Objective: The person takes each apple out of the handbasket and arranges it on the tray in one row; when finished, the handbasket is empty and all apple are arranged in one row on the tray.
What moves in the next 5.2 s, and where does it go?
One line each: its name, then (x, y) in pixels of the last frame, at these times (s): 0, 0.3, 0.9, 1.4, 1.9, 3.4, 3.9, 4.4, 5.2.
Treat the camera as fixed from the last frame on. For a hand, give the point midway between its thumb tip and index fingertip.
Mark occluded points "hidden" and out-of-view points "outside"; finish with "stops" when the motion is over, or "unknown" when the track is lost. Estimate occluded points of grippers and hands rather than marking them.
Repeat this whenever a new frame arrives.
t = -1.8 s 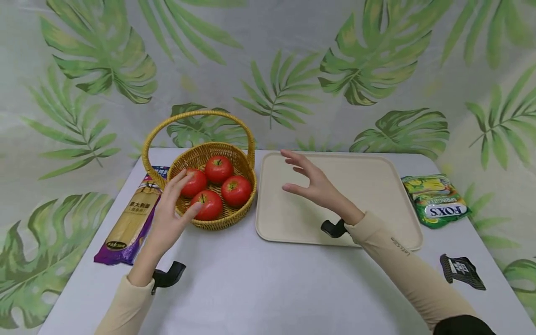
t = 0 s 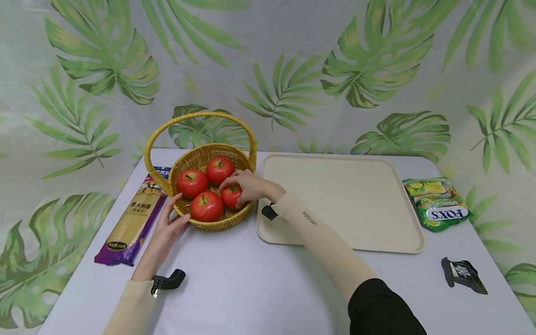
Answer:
red apple: (234, 195) (230, 190) (240, 181) (275, 174) (287, 183) (283, 193) stops
right hand: (233, 197) (230, 191) (237, 179) (273, 172) (284, 181) (270, 174) (232, 180) (214, 191) (206, 202)

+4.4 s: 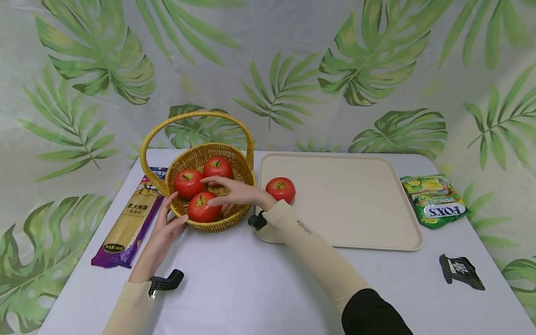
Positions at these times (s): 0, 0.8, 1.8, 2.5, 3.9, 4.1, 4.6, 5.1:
red apple: (204, 207) (205, 208) (262, 174) (319, 181) (319, 195) stops
right hand: (211, 192) (204, 202) (266, 167) (322, 174) (325, 176) (314, 174) (263, 178) (227, 164)

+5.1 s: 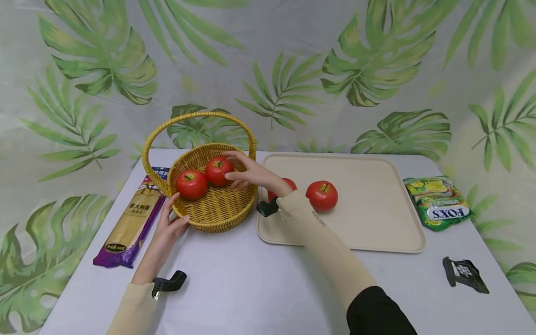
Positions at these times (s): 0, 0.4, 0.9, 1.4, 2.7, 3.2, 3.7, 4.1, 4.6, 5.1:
red apple: (219, 171) (219, 171) (219, 171) (220, 172) (301, 171) (360, 182) (353, 197) (354, 189) (355, 192) (359, 196)
right hand: (229, 164) (226, 156) (224, 159) (223, 163) (307, 161) (366, 172) (372, 191) (369, 186) (369, 184) (372, 190)

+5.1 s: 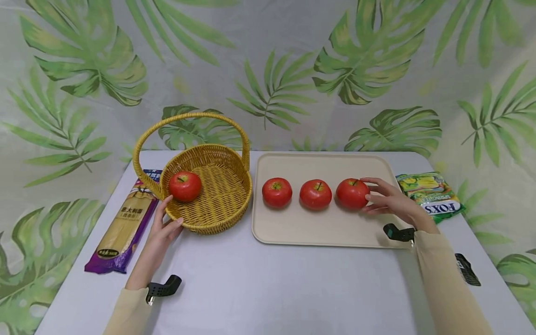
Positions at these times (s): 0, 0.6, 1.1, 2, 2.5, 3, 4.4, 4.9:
red apple: (185, 186) (185, 186) (185, 186) (185, 186) (185, 186) (184, 186) (204, 181) (243, 175)
right hand: (366, 187) (371, 189) (321, 179) (213, 165) (204, 175) (192, 183) (208, 171) (250, 164)

